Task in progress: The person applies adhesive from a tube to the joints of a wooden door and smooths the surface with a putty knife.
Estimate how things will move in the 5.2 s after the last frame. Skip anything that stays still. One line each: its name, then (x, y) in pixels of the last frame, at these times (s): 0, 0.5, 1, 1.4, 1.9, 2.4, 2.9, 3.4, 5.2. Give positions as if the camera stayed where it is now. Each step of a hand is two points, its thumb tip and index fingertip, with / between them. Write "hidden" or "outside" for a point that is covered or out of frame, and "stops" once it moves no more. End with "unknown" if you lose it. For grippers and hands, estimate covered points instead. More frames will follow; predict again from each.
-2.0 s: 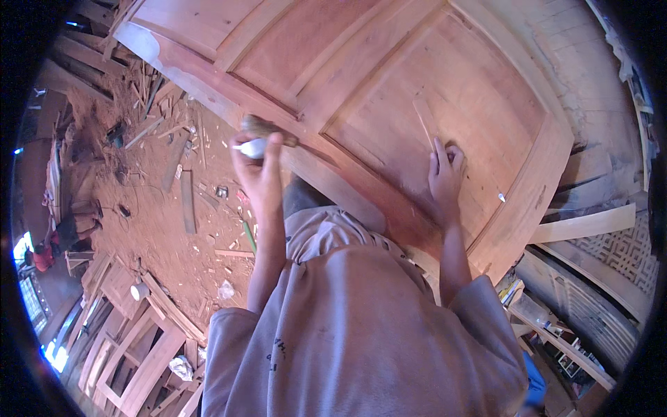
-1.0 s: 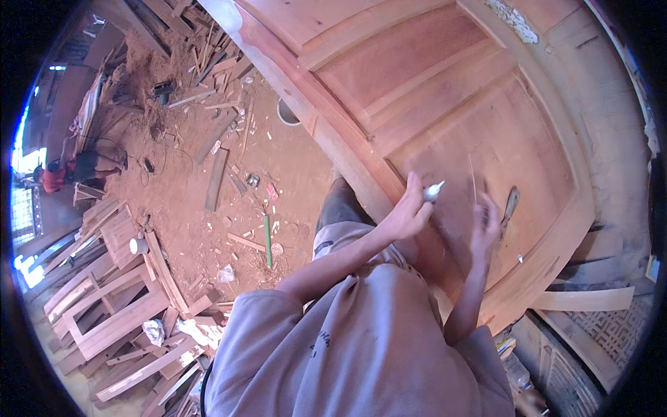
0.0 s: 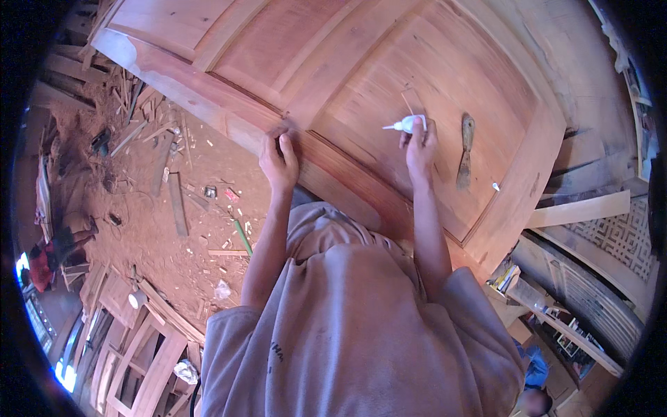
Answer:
small white glue bottle: (410, 124) (406, 119) (405, 119) (407, 120) (407, 119) (408, 120) (378, 98) (374, 97) (380, 92)
right hand: (416, 119)/(411, 123) (411, 114)/(408, 119) (411, 113)/(409, 119) (413, 114)/(411, 121) (413, 114)/(411, 120) (413, 114)/(412, 121) (381, 91)/(383, 96) (374, 90)/(376, 94) (382, 83)/(383, 91)

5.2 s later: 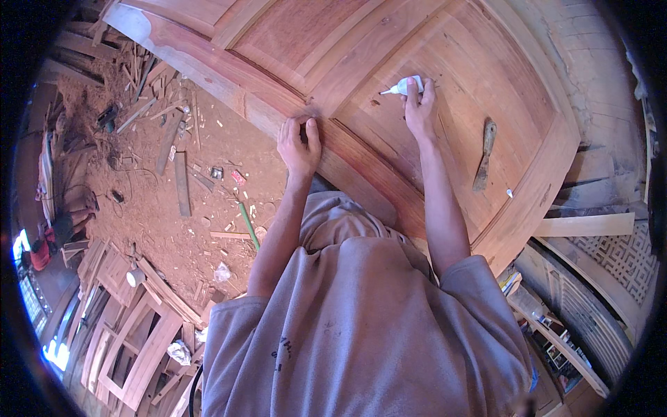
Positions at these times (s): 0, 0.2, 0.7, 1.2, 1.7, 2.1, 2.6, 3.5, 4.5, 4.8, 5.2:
small white glue bottle: (406, 87) (409, 87) (410, 88) (403, 88) (333, 130) (294, 140) (308, 125) (257, 84) (230, 61) (233, 67) (208, 58)
metal putty knife: (486, 154) (486, 154) (486, 154) (486, 154) (486, 154) (486, 154) (486, 154) (487, 149) (278, 52) (266, 73) (322, 76)
flat wooden sanding stick: (439, 133) (439, 133) (439, 133) (439, 133) (439, 133) (452, 122) (459, 126) (223, 57) (201, 25) (208, 32) (208, 34)
left hand: (311, 120)/(308, 122) (312, 121)/(309, 122) (311, 121)/(309, 122) (313, 120)/(311, 120) (350, 129)/(352, 128) (308, 133)/(312, 127) (325, 121)/(330, 122) (268, 78)/(281, 76) (237, 55)/(250, 39) (243, 66)/(258, 63) (211, 50)/(233, 49)
right hand: (410, 78)/(410, 85) (412, 79)/(411, 86) (415, 79)/(414, 87) (414, 90)/(407, 89) (355, 134)/(347, 130) (449, 149)/(464, 137) (442, 155)/(449, 151) (489, 147)/(509, 150) (271, 68)/(287, 48) (259, 77)/(268, 60) (317, 77)/(324, 72)

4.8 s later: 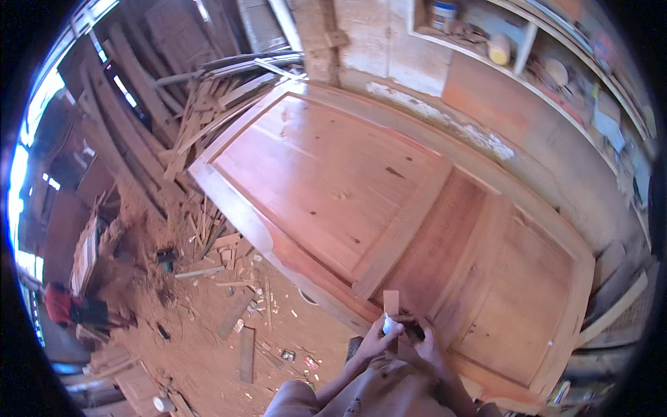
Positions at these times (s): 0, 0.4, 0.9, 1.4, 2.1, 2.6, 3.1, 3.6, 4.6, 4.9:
small white glue bottle: (390, 325) (374, 320) (409, 339) (436, 345) (395, 350) (310, 296) (277, 221) (270, 201) (286, 253) (309, 278)
metal putty knife: (411, 327) (446, 324) (468, 341) (496, 337) (517, 316) (412, 314) (368, 248) (340, 201) (457, 256) (517, 282)
flat wooden sanding stick: (392, 314) (381, 317) (418, 335) (442, 342) (396, 342) (311, 283) (281, 218) (276, 196) (294, 251) (321, 280)
left hand: (403, 328)/(407, 322) (380, 317)/(385, 309) (419, 337)/(417, 325) (446, 344)/(443, 334) (400, 347)/(407, 336) (317, 295)/(324, 289) (283, 216)/(289, 213) (270, 195)/(282, 191) (278, 241)/(295, 237) (299, 268)/(314, 256)
right hand: (406, 330)/(409, 317) (441, 324)/(443, 319) (457, 343)/(458, 334) (497, 334)/(488, 335) (528, 333)/(525, 331) (426, 268)/(419, 282) (367, 264)/(376, 248) (351, 213)/(347, 202) (454, 268)/(461, 265) (513, 289)/(518, 288)

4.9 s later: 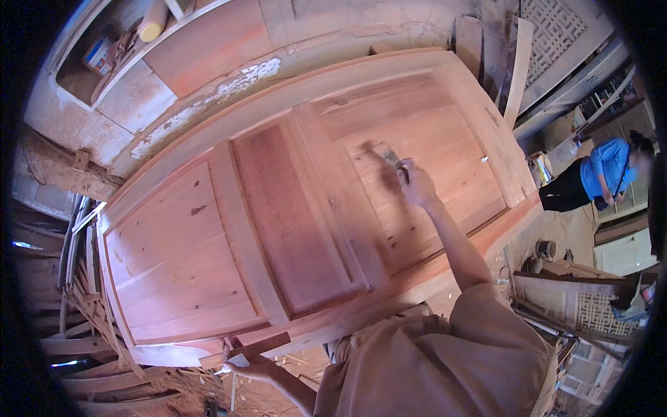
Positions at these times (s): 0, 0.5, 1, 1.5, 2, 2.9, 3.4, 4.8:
small white glue bottle: (238, 361) (263, 353) (274, 349) (276, 345) (271, 361) (211, 387) (218, 366) (348, 295)
metal putty knife: (396, 164) (433, 101) (431, 86) (434, 108) (425, 94) (184, 269) (222, 230) (432, 85)
flat wooden sanding stick: (246, 350) (272, 340) (282, 335) (286, 331) (268, 349) (207, 379) (220, 355) (351, 283)
left hand: (223, 365)/(223, 342) (246, 356)/(242, 333) (259, 351)/(252, 328) (262, 350)/(261, 327) (263, 363)/(263, 344) (205, 388)/(207, 372) (210, 366)/(214, 348) (337, 299)/(333, 277)
right hand: (399, 172)/(403, 165) (439, 108)/(441, 108) (432, 83)/(435, 83) (436, 109)/(435, 103) (424, 95)/(424, 86) (188, 278)/(182, 271) (229, 243)/(223, 234) (436, 80)/(442, 85)

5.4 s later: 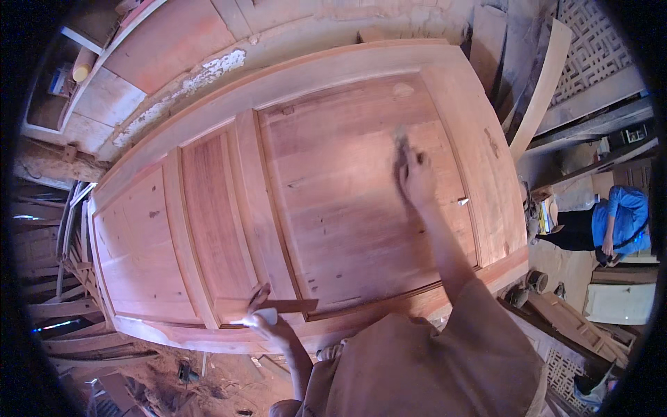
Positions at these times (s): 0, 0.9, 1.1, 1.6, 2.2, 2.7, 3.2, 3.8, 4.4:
small white glue bottle: (262, 318) (334, 251) (335, 266) stops
metal putty knife: (402, 151) (395, 168) stops
flat wooden sanding stick: (266, 305) (414, 114) (424, 105) (415, 103) (426, 104) (407, 107) (399, 102) (416, 99) (375, 109)
left hand: (253, 317)/(259, 292) (343, 247)/(340, 231) (344, 259)/(335, 244) stops
right hand: (404, 165)/(408, 144) (415, 131)/(424, 113) (420, 110)/(430, 97) (409, 113)/(411, 95) (418, 113)/(420, 96) (401, 120)/(403, 99) (395, 114)/(394, 97) (410, 111)/(411, 93) (377, 122)/(375, 104)

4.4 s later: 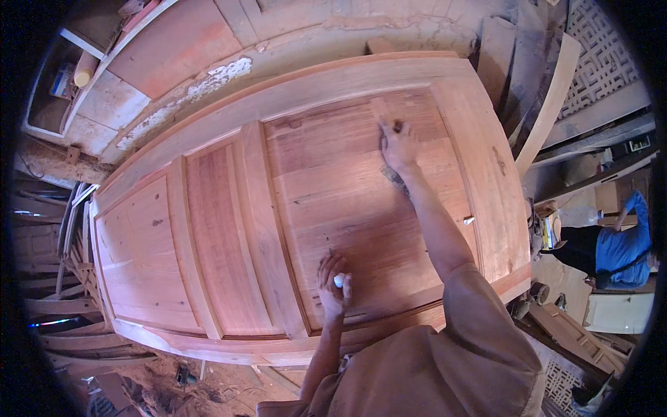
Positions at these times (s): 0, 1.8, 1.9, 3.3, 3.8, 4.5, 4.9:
small white glue bottle: (340, 279) (445, 126) (444, 120) (425, 96) stops
flat wooden sanding stick: (387, 123) (371, 160) stops
right hand: (388, 137)/(387, 119) (453, 122)/(446, 127) (451, 116)/(444, 120) (427, 91)/(430, 95) stops

